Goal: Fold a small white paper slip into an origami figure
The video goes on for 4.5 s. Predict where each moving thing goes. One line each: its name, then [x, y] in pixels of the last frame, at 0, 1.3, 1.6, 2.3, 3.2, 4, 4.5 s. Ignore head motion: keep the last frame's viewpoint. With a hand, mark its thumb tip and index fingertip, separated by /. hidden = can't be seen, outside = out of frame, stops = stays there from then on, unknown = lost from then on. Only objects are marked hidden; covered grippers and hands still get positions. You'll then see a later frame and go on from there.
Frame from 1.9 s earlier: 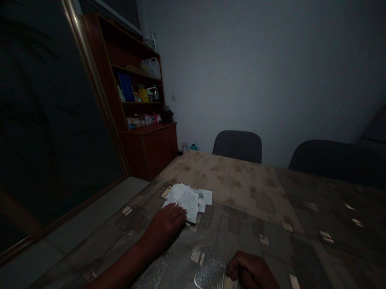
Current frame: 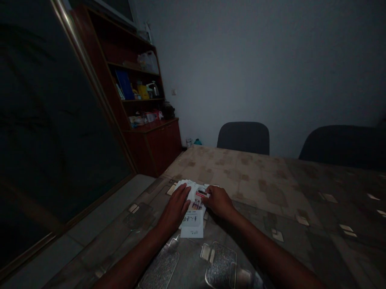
small white paper slip with ring print: hidden hidden outside outside outside [274, 287] outside
left hand: [188, 200]/[191, 188] [203, 232]/[213, 223] outside outside [262, 288]/[260, 260] outside/[265, 272] outside

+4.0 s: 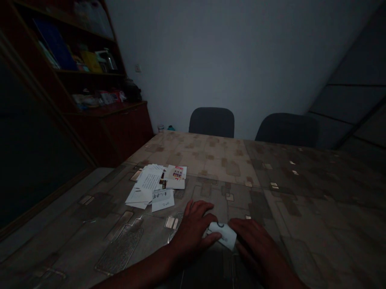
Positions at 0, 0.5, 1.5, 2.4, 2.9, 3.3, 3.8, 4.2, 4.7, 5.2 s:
small white paper slip with ring print: [223, 234] [225, 251] [226, 244] stops
left hand: [220, 237]/[218, 226] [211, 264]/[215, 249] [209, 247]/[213, 246] outside/[238, 277] outside/[239, 280] outside/[240, 281] outside/[240, 282] outside/[242, 282] outside/[239, 277] outside/[220, 274]
right hand: [238, 242]/[228, 227] [243, 256]/[239, 260] [237, 243]/[241, 253] [238, 242]/[241, 251] [239, 242]/[241, 251] [238, 242]/[241, 251] [239, 242]/[242, 251] [249, 242]/[243, 244] [251, 267]/[236, 256] [261, 266]/[246, 255]

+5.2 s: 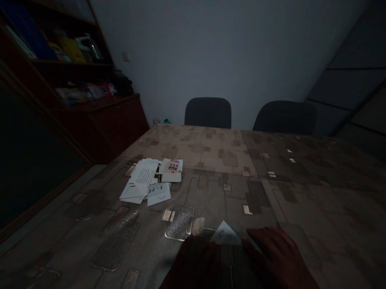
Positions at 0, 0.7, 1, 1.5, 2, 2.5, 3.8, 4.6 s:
left hand: [212, 276]/[218, 261] [211, 273]/[216, 260] [209, 267]/[213, 254] [219, 235]/[219, 246] [218, 236]/[220, 241] [217, 227]/[219, 232] [220, 228]/[220, 234] [210, 225]/[213, 230]
right hand: [258, 251]/[244, 242] [257, 254]/[242, 244] [253, 250]/[242, 243] [244, 239]/[243, 245] [240, 229]/[235, 236] [230, 228]/[230, 234] [232, 226]/[230, 231] [236, 221]/[231, 223]

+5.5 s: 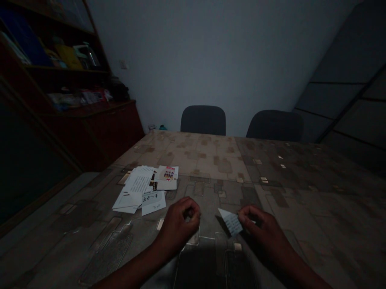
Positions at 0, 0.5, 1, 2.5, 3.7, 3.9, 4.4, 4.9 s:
small white paper slip with ring print: [232, 222] [220, 230] [213, 241] [222, 228] stops
left hand: [198, 215]/[200, 221] [213, 218]/[206, 219] [217, 225]/[211, 220] [211, 232]/[212, 236] outside/[224, 252] outside/[224, 253] outside/[224, 251] outside/[224, 251]
right hand: [238, 216]/[240, 226] [233, 218]/[228, 231] [223, 238]/[220, 242] [229, 230]/[231, 235] [230, 231]/[229, 233] [230, 232]/[229, 229] stops

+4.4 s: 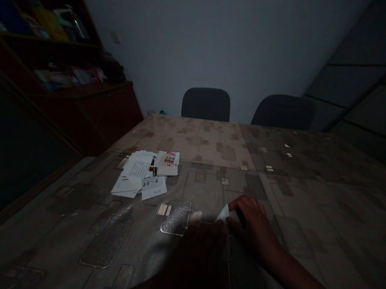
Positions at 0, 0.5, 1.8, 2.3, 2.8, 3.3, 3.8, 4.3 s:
left hand: [224, 271]/[226, 236] [223, 271]/[226, 236] [220, 250]/[225, 226] [213, 218]/[217, 223] [215, 209]/[217, 217] [216, 212]/[219, 218] [216, 209]/[218, 206] [215, 211]/[218, 214]
right hand: [232, 218]/[231, 213] [232, 218]/[230, 213] [236, 210]/[231, 210] [235, 209]/[225, 208] [230, 215]/[231, 216] [231, 213]/[230, 218] [234, 214]/[228, 203] [234, 213]/[231, 208]

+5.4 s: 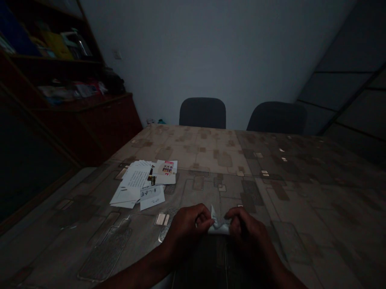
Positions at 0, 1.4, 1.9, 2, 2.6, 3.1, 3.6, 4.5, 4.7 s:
left hand: [211, 222]/[210, 224] [218, 232]/[225, 229] [204, 228]/[205, 234] [203, 229]/[206, 233] [203, 228]/[203, 231] [205, 236]/[211, 233] [220, 271]/[222, 235] [218, 271]/[220, 234] [215, 269]/[221, 233]
right hand: [235, 224]/[229, 221] [246, 232]/[221, 223] [237, 245]/[227, 233] [234, 245]/[228, 233] [230, 224]/[231, 231] [229, 221]/[231, 227] [228, 221]/[231, 228] [239, 227]/[235, 228] [238, 238]/[225, 231]

